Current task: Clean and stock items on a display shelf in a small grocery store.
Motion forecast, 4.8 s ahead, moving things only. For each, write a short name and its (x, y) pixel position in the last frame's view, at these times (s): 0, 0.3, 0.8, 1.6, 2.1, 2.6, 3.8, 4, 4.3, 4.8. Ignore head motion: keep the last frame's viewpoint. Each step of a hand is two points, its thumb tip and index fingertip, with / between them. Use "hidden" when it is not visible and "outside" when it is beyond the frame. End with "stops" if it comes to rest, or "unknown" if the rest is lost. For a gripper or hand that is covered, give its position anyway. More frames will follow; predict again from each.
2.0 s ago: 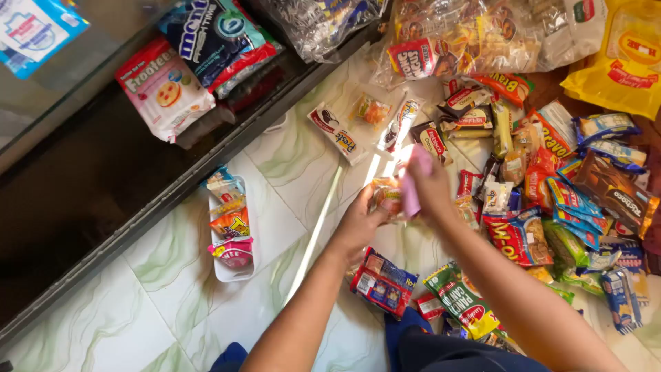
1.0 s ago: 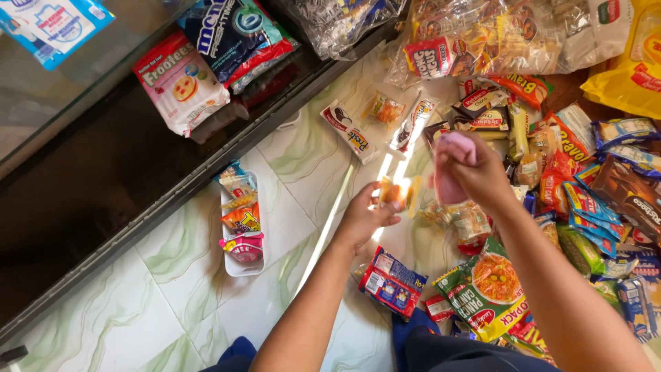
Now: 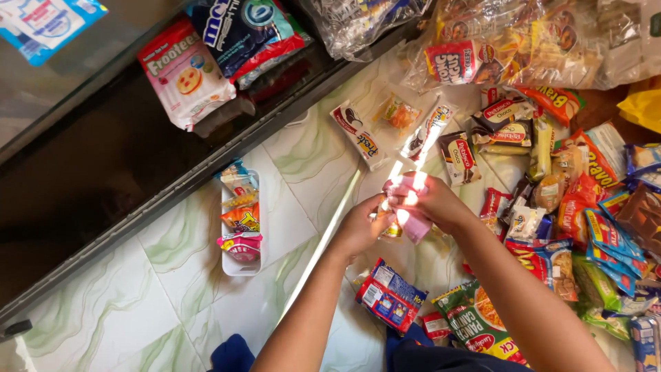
pink cloth: (412, 212) (403, 197) (406, 143) (395, 142) (421, 156) (413, 181) (354, 223) (352, 221) (433, 213) (452, 232)
wrapped burger-shaped candy: (389, 222) (387, 221) (374, 206) (330, 191) (330, 191) (330, 191) hidden hidden hidden hidden
wrapped burger-shaped candy: (399, 113) (399, 113) (399, 113) (378, 126) (377, 162) (375, 197) (331, 199) (328, 198) (340, 200) (340, 200)
wrapped burger-shaped candy: hidden hidden (444, 232) (444, 232) (444, 232) (444, 232) (444, 232) (444, 232) (433, 228) (417, 221)
left hand: (395, 217)/(396, 201) (388, 208)/(389, 199) (374, 204)/(368, 190) (378, 151)/(373, 132) (386, 159)/(384, 150) (390, 205)/(388, 189) (328, 195)/(323, 199) (322, 192)/(316, 196) (372, 202)/(365, 184) (432, 227)/(392, 202)
right hand: (396, 204)/(389, 187) (393, 185)/(395, 177) (407, 139)/(412, 119) (381, 138)/(394, 117) (415, 142)/(413, 131) (408, 160)/(404, 154) (347, 218)/(345, 208) (345, 218)/(341, 209) (421, 215)/(419, 199) (443, 244)/(444, 226)

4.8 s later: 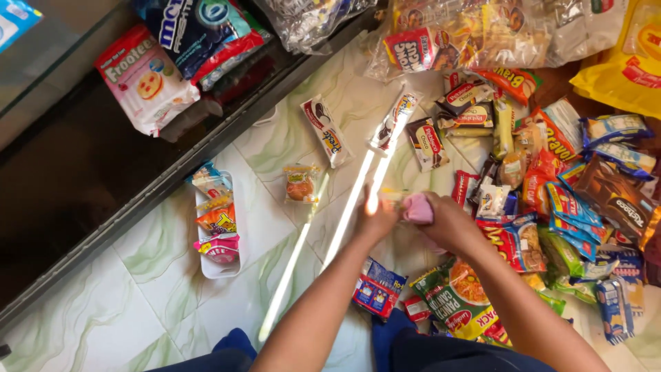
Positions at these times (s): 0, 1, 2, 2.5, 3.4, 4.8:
pink cloth: (419, 211) (393, 206) (426, 180) (379, 215) (391, 215) (384, 214)
wrapped burger-shaped candy: (299, 185) (299, 185) (299, 185) (299, 185) (299, 185) (316, 187)
wrapped burger-shaped candy: (391, 202) (372, 199) (359, 198) (351, 211) (348, 213) (346, 179)
left hand: (405, 207)/(366, 184) (357, 199)/(363, 183) (358, 192)/(359, 189) (350, 194)/(355, 196) (354, 204)/(344, 203) (306, 179)/(311, 184)
right hand: (411, 223)/(413, 205) (386, 205)/(377, 177) (422, 161)/(414, 162) (369, 227)/(366, 198) (377, 229)/(384, 184) (357, 179)/(351, 177)

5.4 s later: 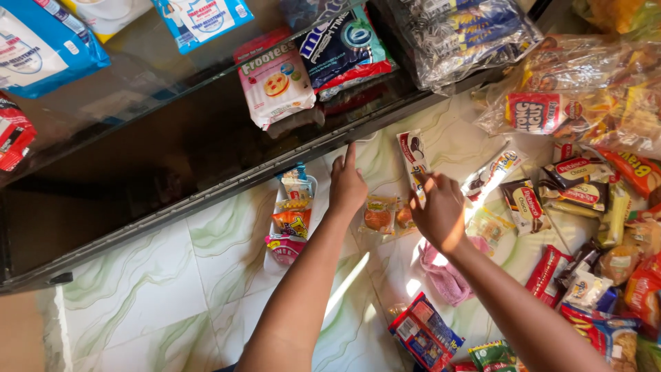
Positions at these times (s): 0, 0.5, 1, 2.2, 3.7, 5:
wrapped burger-shaped candy: hidden hidden hidden hidden (344, 217) (326, 215)
wrapped burger-shaped candy: (378, 215) (378, 215) hidden (312, 203) (312, 197) (312, 197)
long white plastic tray: hidden (346, 149) (317, 195) (329, 241) stops
left hand: (360, 172)/(350, 141) (342, 177)/(342, 154) (310, 242)/(313, 227) (313, 211)/(304, 196) (346, 227)/(339, 209) (325, 226)/(313, 217)
right hand: (412, 192)/(417, 174) (360, 165)/(361, 151) (341, 241)/(335, 224) (324, 209)/(320, 194) (364, 215)/(360, 198) (346, 206)/(343, 195)

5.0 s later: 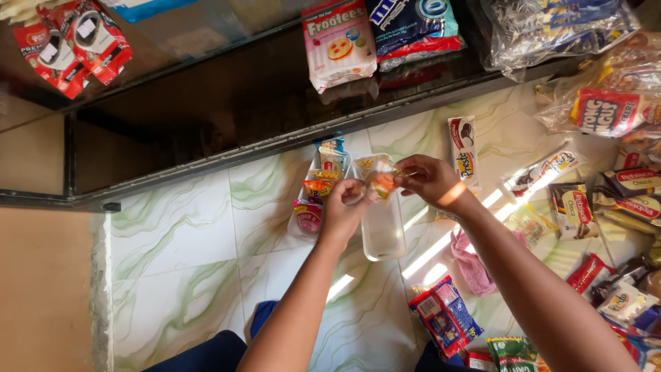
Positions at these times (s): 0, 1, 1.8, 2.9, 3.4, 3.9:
wrapped burger-shaped candy: (452, 201) (452, 201) (452, 201) (390, 202) (378, 195) (378, 191)
left hand: (375, 195)/(362, 185) (368, 179)/(372, 172) (370, 182)/(375, 166) (381, 200)/(378, 186) (374, 204)/(368, 185) (367, 199)/(367, 179)
right hand: (399, 179)/(396, 169) (381, 189)/(388, 166) (386, 189)/(390, 159) (413, 218)/(413, 202) (390, 202)/(393, 190) (390, 198)/(387, 184)

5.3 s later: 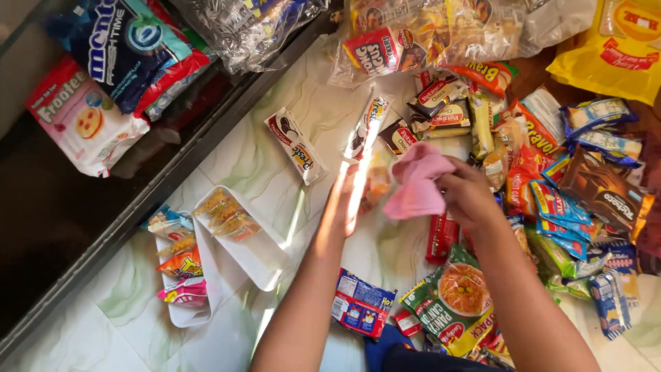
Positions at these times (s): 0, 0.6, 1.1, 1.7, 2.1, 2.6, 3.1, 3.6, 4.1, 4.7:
pink cloth: (417, 182) (391, 181) (375, 233) (329, 264) (355, 230) (365, 233) (373, 218) (372, 219) (382, 210) (361, 246)
wrapped burger-shaped candy: (376, 182) (360, 224) (345, 226) (342, 234) (341, 239) (342, 243) (347, 222) (333, 228) (332, 240) (262, 242)
left hand: (365, 177)/(364, 166) (346, 216)/(361, 191) (353, 236)/(347, 206) (356, 246)/(344, 219) (342, 224)/(341, 207) (349, 232)/(344, 206) (328, 220)/(327, 215) (316, 214)/(316, 214) (318, 221)/(314, 219) (266, 230)/(267, 227)
right hand: (437, 180)/(429, 159) (392, 171)/(389, 149) (379, 208)/(379, 179) (359, 249)/(344, 208) (366, 215)/(363, 189) (372, 225)/(369, 195) (381, 204)/(377, 176) (382, 204)/(372, 176) (384, 203)/(390, 183) (279, 244)/(276, 214)

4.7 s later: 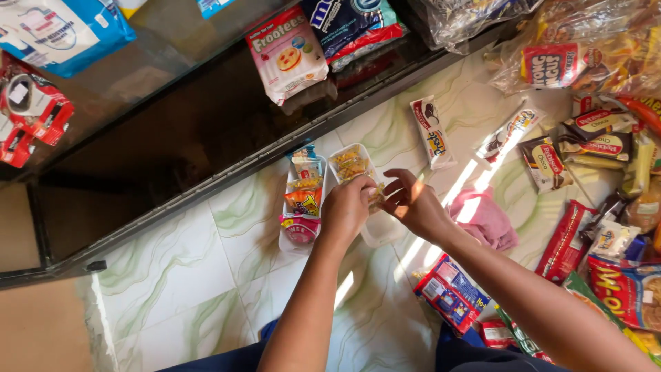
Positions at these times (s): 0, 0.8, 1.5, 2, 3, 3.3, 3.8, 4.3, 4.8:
pink cloth: (483, 219) (483, 219) (483, 219) (498, 225) (555, 195) (573, 162) (568, 239) (547, 230) (527, 188)
wrapped burger-shaped candy: (374, 193) (363, 193) (393, 183) stops
long white plastic tray: (367, 195) (367, 195) (386, 164) (402, 185) stops
red and blue Ho-Mi noodle packet: (451, 293) (451, 293) (451, 293) (451, 293) (469, 176) (501, 232) (499, 213) (506, 177) (490, 260)
left hand: (372, 187)/(372, 186) (363, 205)/(338, 173) (380, 182)/(362, 143) (463, 286)/(467, 264) (448, 183)/(485, 175) (475, 208)/(509, 209) (465, 186)/(465, 185) (496, 212)/(484, 174) (502, 218)/(496, 179)
right hand: (379, 204)/(382, 177) (372, 202)/(377, 186) (397, 181)/(404, 152) (490, 220)/(488, 203) (470, 211)/(488, 178) (532, 188)/(532, 161) (519, 207)/(523, 175) (545, 176)/(542, 161) (508, 200)/(521, 159)

